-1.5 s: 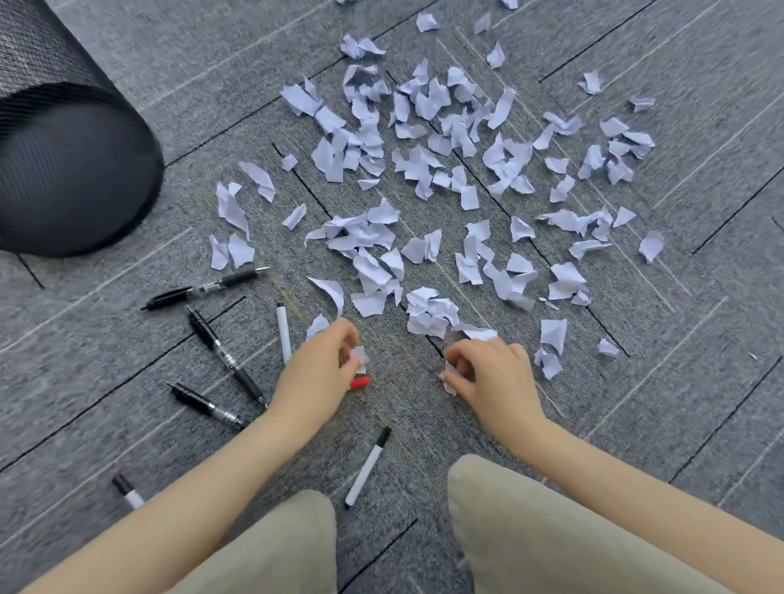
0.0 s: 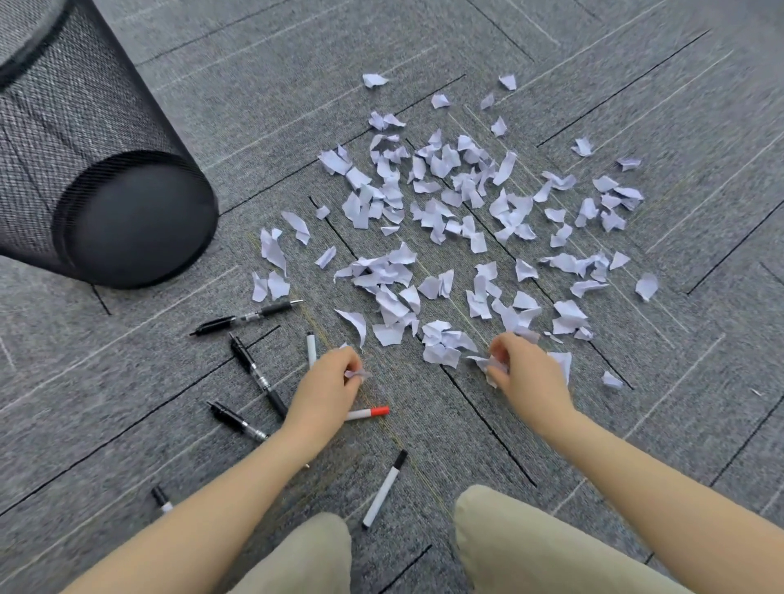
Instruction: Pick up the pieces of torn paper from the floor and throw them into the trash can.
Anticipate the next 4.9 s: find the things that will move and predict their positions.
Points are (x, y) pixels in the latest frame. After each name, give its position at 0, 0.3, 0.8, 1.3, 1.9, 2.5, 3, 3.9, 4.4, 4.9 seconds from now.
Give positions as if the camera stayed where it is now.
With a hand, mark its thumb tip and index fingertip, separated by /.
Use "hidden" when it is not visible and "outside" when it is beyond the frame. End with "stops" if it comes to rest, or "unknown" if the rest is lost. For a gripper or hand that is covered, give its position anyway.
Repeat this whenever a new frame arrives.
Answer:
bunch of torn white paper scraps: (353, 371) (344, 356) (355, 336) (357, 332) (401, 330) (391, 311) (382, 311) outside (190, 222) (190, 222)
bunch of torn white paper scraps: (490, 366) (491, 372) (452, 350) (457, 351) (433, 350) (429, 333) (427, 312) (63, 21) (146, 247) (146, 247)
left hand: (360, 368)/(359, 379) (342, 356)/(340, 341) (370, 341)/(359, 346) (358, 328)/(355, 333) (396, 331)/(399, 324) (395, 306)/(401, 281) (382, 308)/(382, 314) outside outside (209, 172)/(224, 155)
right hand: (485, 361)/(490, 356) (486, 362)/(491, 365) (446, 357)/(454, 359) (460, 351)/(462, 343) (435, 358)/(443, 359) (432, 332)/(438, 331) (428, 311)/(431, 321) outside outside (339, 196)/(341, 171)

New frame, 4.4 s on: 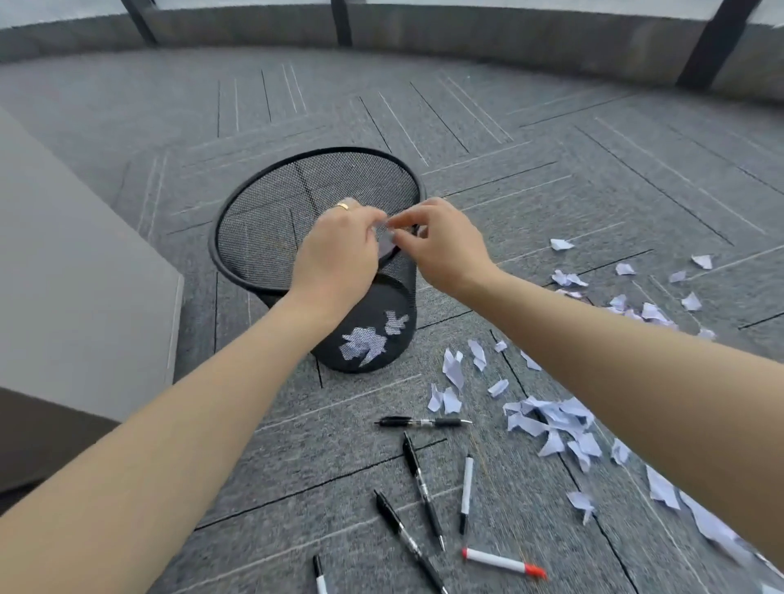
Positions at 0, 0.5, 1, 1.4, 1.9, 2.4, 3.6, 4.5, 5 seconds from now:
bunch of torn white paper scraps: (447, 392) (447, 392) (452, 391) (457, 368) (493, 359) (525, 388) (534, 375) (344, 265) hidden
bunch of torn white paper scraps: (582, 505) (582, 505) (582, 505) (582, 505) (582, 505) (583, 503) (581, 451) (575, 449) (387, 195)
left hand: (370, 217)/(381, 206) (466, 323)/(474, 311) (451, 393)/(447, 393) (465, 370)/(454, 344) (498, 355)/(492, 351) (530, 395)/(521, 398) (543, 377)/(529, 397) (343, 248)/(328, 274) (308, 241)/(338, 238)
right hand: (388, 225)/(383, 219) (537, 346)/(539, 325) (570, 459)/(560, 430) (628, 465)/(616, 437) (625, 485)/(615, 459) (580, 506)/(575, 492) (586, 455)/(585, 462) (588, 448)/(583, 462) (382, 185)/(378, 182)

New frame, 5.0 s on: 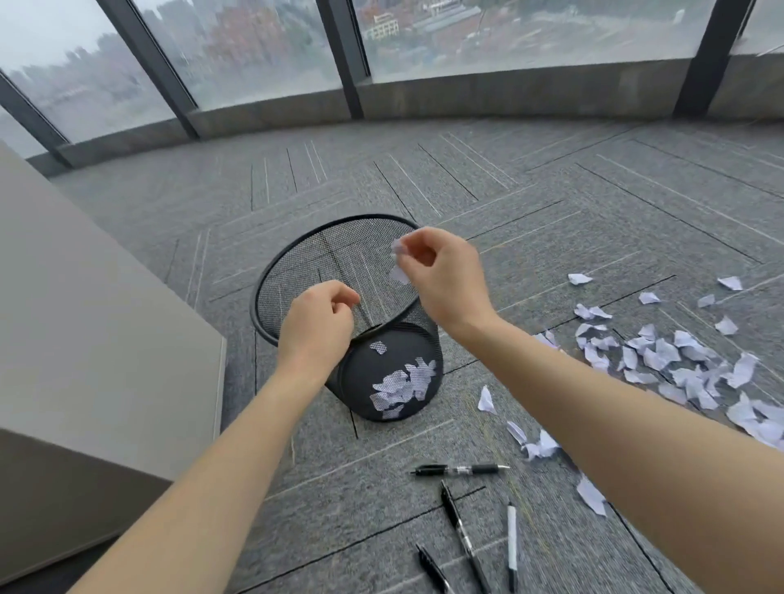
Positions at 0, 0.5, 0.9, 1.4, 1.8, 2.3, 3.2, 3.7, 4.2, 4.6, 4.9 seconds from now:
bunch of torn white paper scraps: hidden (576, 447) (576, 447) (593, 458) (559, 442) (530, 437) (569, 467) (448, 214) hidden hidden hidden
bunch of torn white paper scraps: hidden (609, 466) (609, 466) (610, 466) (626, 486) (630, 484) (623, 497) (495, 240) hidden hidden hidden
left hand: (334, 304)/(360, 298) (503, 344)/(511, 343) (586, 470)/(578, 412) (604, 486)/(593, 460) (540, 437)/(558, 443) (516, 438)/(524, 441) (564, 466)/(563, 468) (440, 209)/(445, 213) (329, 313)/(327, 295) (477, 294)/(485, 292) (520, 415)/(502, 407)
right hand: (394, 252)/(391, 249) (562, 282)/(555, 280) (665, 480)/(669, 447) (596, 476)/(595, 443) (624, 471)/(630, 477) (632, 475)/(636, 480) (634, 499)/(635, 511) (482, 242)/(492, 257) (349, 297)/(355, 285) (528, 288)/(527, 295) (649, 454)/(651, 449)

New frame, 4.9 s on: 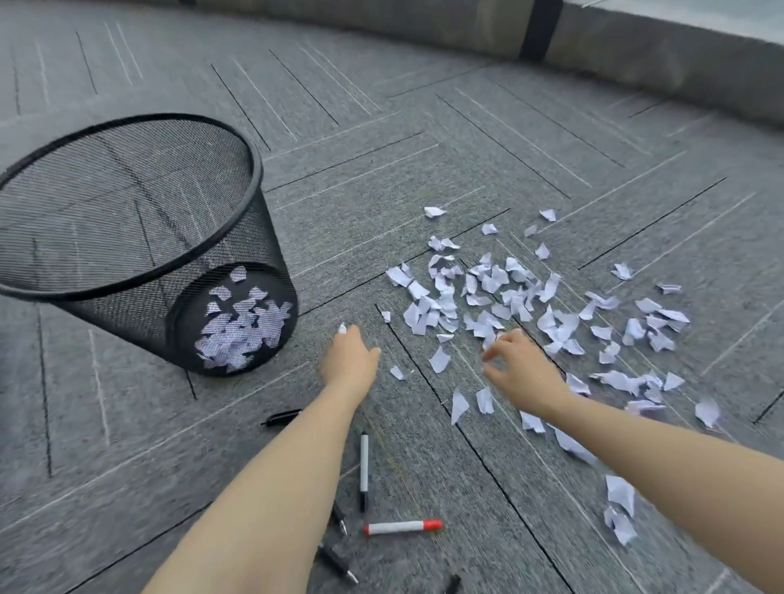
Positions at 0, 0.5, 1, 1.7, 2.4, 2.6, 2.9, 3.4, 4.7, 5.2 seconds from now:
bunch of torn white paper scraps: (370, 364) (377, 362) (382, 378) (409, 369) (347, 334) (354, 342) (445, 379) (468, 412) (572, 427) (600, 442)
bunch of torn white paper scraps: (440, 359) (440, 359) (441, 359) (484, 371) (483, 396) (481, 397) (486, 401) (538, 409) (628, 438) (662, 436)
left hand: (375, 348)/(359, 342) (373, 369)/(376, 367) (380, 378)/(378, 373) (399, 368)/(399, 374) (344, 326)/(339, 326) (343, 336)/(346, 340) (442, 367)/(443, 372) (463, 398)/(460, 405) (556, 412)/(555, 423) (588, 446)/(589, 413)
right hand: (481, 366)/(483, 362) (440, 353)/(445, 356) (438, 361)/(434, 338) (480, 366)/(483, 370) (486, 406)/(485, 407) (486, 403)/(483, 403) (480, 400)/(475, 391) (535, 410)/(536, 413) (625, 436)/(631, 437) (661, 432)/(663, 442)

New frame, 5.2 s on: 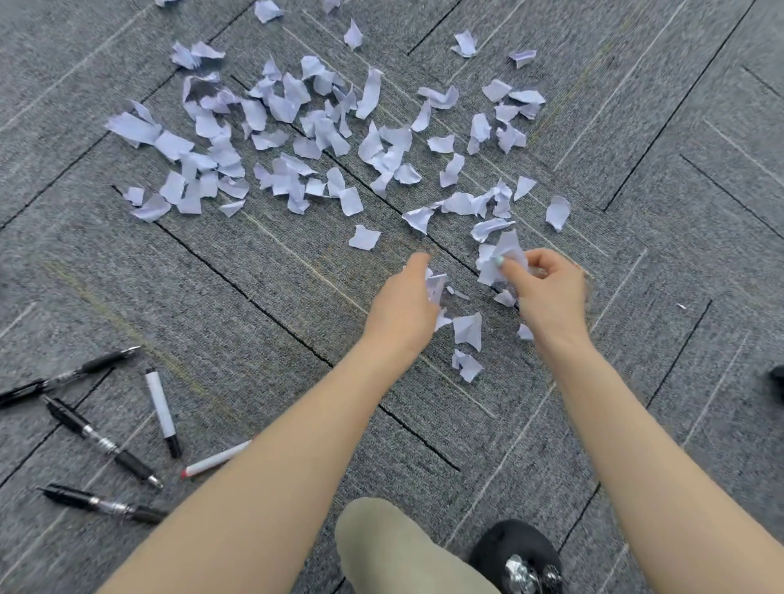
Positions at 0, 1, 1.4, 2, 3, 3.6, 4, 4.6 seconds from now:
bunch of torn white paper scraps: (435, 289) (479, 335) (453, 301) (462, 379) outside hidden hidden hidden
bunch of torn white paper scraps: (502, 260) (508, 310) (558, 293) (534, 343) outside hidden hidden hidden
left hand: (426, 295)/(428, 256) (458, 346)/(468, 330) (450, 294)/(445, 303) (445, 369)/(449, 367) outside outside (331, 209)/(340, 195) (374, 230)/(365, 219)
right hand: (501, 256)/(504, 266) (505, 307)/(503, 299) (553, 289)/(559, 305) (526, 335)/(524, 334) unknown

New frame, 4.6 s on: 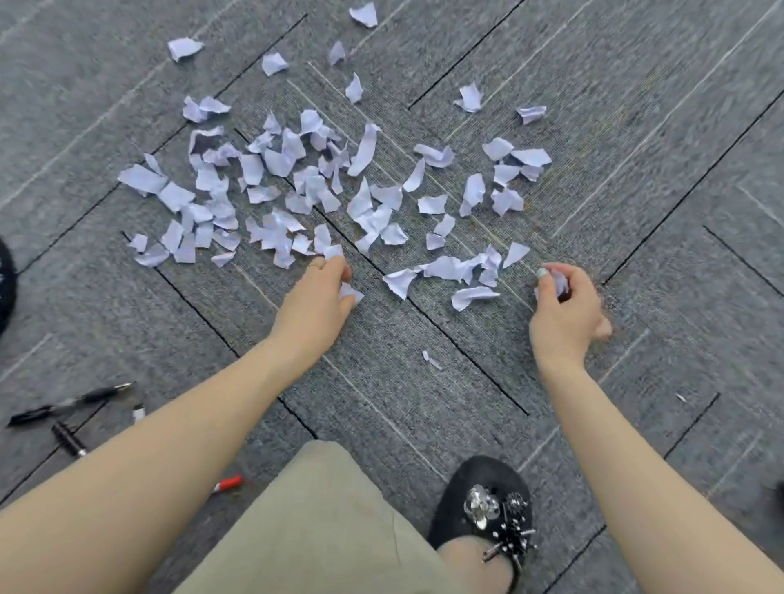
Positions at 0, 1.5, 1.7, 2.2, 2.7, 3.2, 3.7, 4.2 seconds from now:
bunch of torn white paper scraps: (349, 293) (397, 281) (430, 263) (463, 270) (456, 267) (424, 282) (458, 278) (398, 274)
bunch of torn white paper scraps: (554, 283) (482, 294) (496, 264) (492, 261) (516, 265) (466, 282) (469, 285) (458, 279)
left hand: (352, 292)/(347, 278) (389, 283)/(391, 270) (425, 262)/(422, 262) (448, 274)/(464, 251) (443, 261)/(445, 269) (416, 286)/(420, 250) (447, 280)/(453, 272) (390, 280)/(400, 254)
right hand: (546, 270)/(539, 266) (471, 290)/(476, 292) (492, 259)/(493, 256) (490, 255)/(490, 250) (517, 264)/(514, 260) (462, 280)/(463, 250) (454, 274)/(453, 278) (453, 276)/(449, 283)

